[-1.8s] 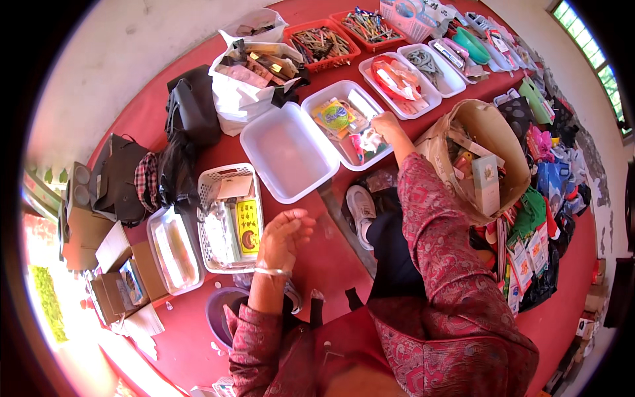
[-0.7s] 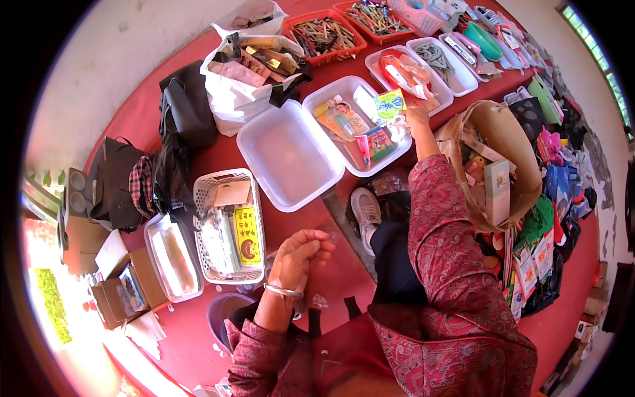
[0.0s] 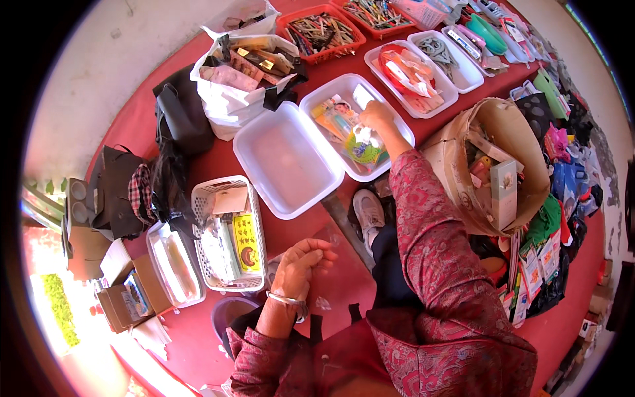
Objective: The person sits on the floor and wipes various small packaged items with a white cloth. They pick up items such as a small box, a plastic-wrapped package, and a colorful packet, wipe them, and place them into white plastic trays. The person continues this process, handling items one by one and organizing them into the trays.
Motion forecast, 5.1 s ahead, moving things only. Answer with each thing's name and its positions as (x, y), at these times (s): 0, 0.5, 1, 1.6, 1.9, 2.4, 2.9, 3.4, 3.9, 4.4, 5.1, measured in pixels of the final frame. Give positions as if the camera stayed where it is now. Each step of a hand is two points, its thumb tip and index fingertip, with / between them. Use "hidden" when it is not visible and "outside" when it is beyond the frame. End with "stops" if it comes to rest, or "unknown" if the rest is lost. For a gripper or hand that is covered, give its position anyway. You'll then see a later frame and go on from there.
white cloth: (364, 134) (355, 139) (380, 117) (337, 230) (335, 262) (348, 276) (302, 248) (346, 152) (353, 157) (331, 270) (363, 244)
white blister card with blue tube: (339, 117) (333, 120) (367, 82) (177, 392) outside outside outside outside outside (186, 363) outside
right hand: (361, 121)/(369, 115) (352, 124)/(355, 125) (373, 96)/(371, 96) (300, 195)/(297, 200) (300, 223)/(306, 233) (316, 240)/(329, 245) (302, 240)/(292, 235) (366, 133)/(364, 109) (366, 129)/(356, 105) (311, 243)/(300, 235) (321, 204)/(312, 211)

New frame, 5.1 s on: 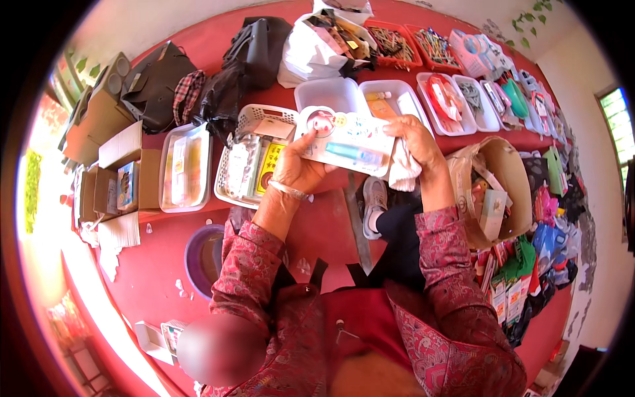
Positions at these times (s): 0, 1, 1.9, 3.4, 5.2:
white cloth: (403, 167) (382, 160) (387, 126) (349, 174) (373, 153)
white blister card with blue tube: (346, 140) (333, 136) (342, 138) (320, 129) (271, 169)
left hand: (306, 125)/(326, 120) (291, 136)/(303, 131) (326, 152)/(333, 137) (344, 253)/(347, 248) (338, 245)/(336, 245)
right hand: (386, 126)/(376, 130) (378, 113)/(374, 122) (386, 110)/(391, 102) (340, 145)/(341, 149) (358, 132)/(359, 133)

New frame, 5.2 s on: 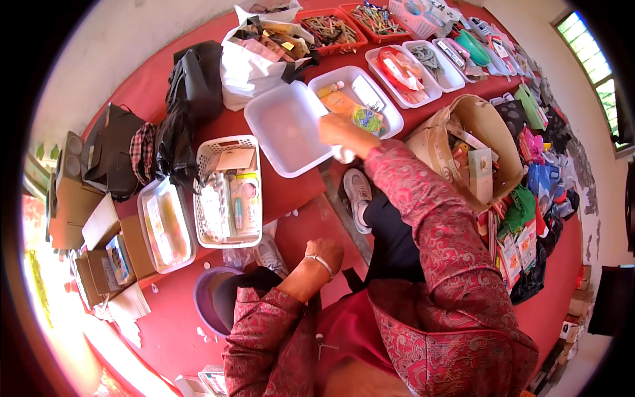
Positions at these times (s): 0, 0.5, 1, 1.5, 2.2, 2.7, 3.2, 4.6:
white cloth: (342, 153) (381, 146) (390, 131) (388, 125) (340, 162) (286, 188) (353, 184) (325, 178)
yellow-green packet with blue cord: (367, 119) (361, 123) (381, 103) (368, 102) (301, 148) (305, 134) (301, 140) (324, 192)
left hand: (333, 258)/(332, 258) (334, 255)/(332, 252) (334, 254)/(333, 249) (337, 252)/(334, 248) (266, 159)/(290, 138) (297, 175)/(296, 145) (297, 160)/(295, 136) (330, 191)/(337, 174)
right hand: (321, 136)/(322, 136) (370, 133)/(372, 125) (387, 108)/(389, 110) (376, 104)/(377, 107) (331, 128)/(307, 124) (282, 167)/(274, 157) (329, 142)/(327, 146) (311, 136)/(307, 130)

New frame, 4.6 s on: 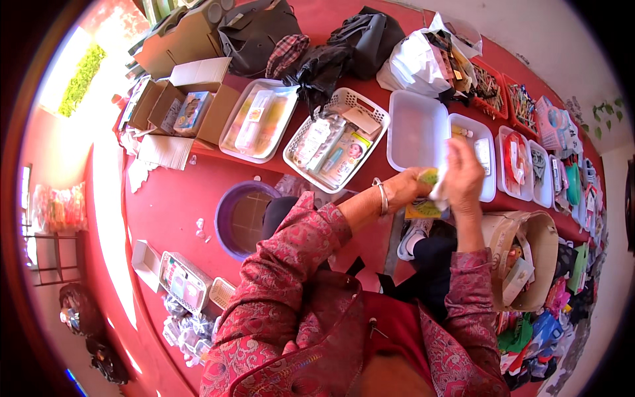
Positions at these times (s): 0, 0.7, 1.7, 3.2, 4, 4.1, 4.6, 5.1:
white cloth: (440, 184) (458, 191) (474, 192) (448, 190) (447, 206) stops
yellow-green packet with blue cord: (426, 194) (444, 152) (437, 173) (444, 148) (437, 162) stops
long clear pink package: (254, 119) (254, 119) (254, 119) (254, 119) (257, 116) (258, 116) (323, 126) (320, 131)
left hand: (437, 195)/(447, 188) (437, 170)/(437, 162) (424, 183)/(425, 179) (283, 127)/(279, 124) (256, 142)/(241, 137) (254, 144)/(241, 138) (314, 155)/(296, 134) (254, 165)/(254, 164)
right hand: (455, 148)/(454, 142) (459, 154)/(456, 151) (475, 148)/(461, 152) (459, 148)/(449, 145) (457, 159)/(451, 154) stops

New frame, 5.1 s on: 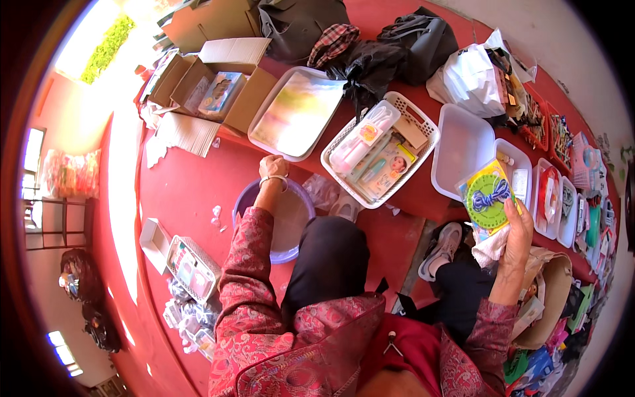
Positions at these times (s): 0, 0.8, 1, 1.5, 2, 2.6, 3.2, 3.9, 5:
white cloth: (490, 247) (490, 245) (489, 243) (485, 248) (469, 235) (425, 200) (428, 188) (434, 184) (441, 226)
yellow-green packet with blue cord: (490, 198) (489, 196) (489, 195) (485, 200) (459, 190) (398, 164) (411, 166) (420, 162) (428, 196)
large flat yellow-white packet: (298, 113) (299, 106) (294, 95) (278, 62) (231, 187) (232, 338) (239, 313) (231, 336) (207, 313)
left hand: (285, 160)/(285, 158) (289, 129)/(296, 132) (278, 106)/(282, 108) (239, 75)/(244, 75) (195, 215)/(198, 219) (244, 322)/(250, 316) (259, 304)/(264, 298) (256, 333)/(255, 327) (224, 311)/(225, 306)
right hand: (511, 201)/(503, 192) (510, 198)/(502, 193) (508, 197)/(501, 193) (503, 201)/(495, 197) (482, 192)/(469, 185) (420, 166)/(409, 173) (423, 162)/(424, 174) (430, 160)/(423, 167) (443, 194)/(435, 201)

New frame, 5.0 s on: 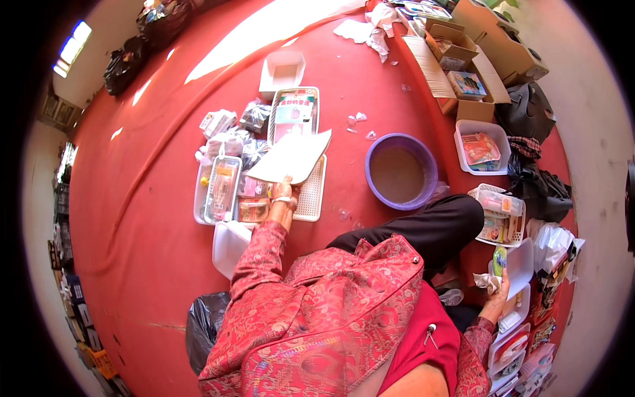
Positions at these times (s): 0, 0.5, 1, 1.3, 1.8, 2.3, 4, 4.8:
white cloth: (487, 282) (484, 290) (483, 296) (483, 304) (481, 299) (500, 282) (469, 301) (473, 273)
yellow-green packet with blue cord: (499, 261) (496, 269) (496, 275) (495, 285) (494, 279) (517, 259) (493, 265) (480, 241)
large flat yellow-white packet: (292, 157) (287, 105) (291, 119) (292, 117) (301, 116) stops
left hand: (290, 172)/(292, 170) (284, 125)/(288, 128) (293, 156)/(293, 156) (298, 144)/(298, 144) (306, 141)/(306, 141) (502, 200)/(501, 185) (502, 295)/(509, 293) (503, 305)/(516, 306)
right hand: (507, 267)/(498, 267) (506, 278)/(499, 276) (503, 280)/(496, 280) (502, 288)/(496, 289) (500, 287)/(496, 284) (523, 271)/(521, 263) (490, 283)/(490, 279) (484, 254)/(479, 259)

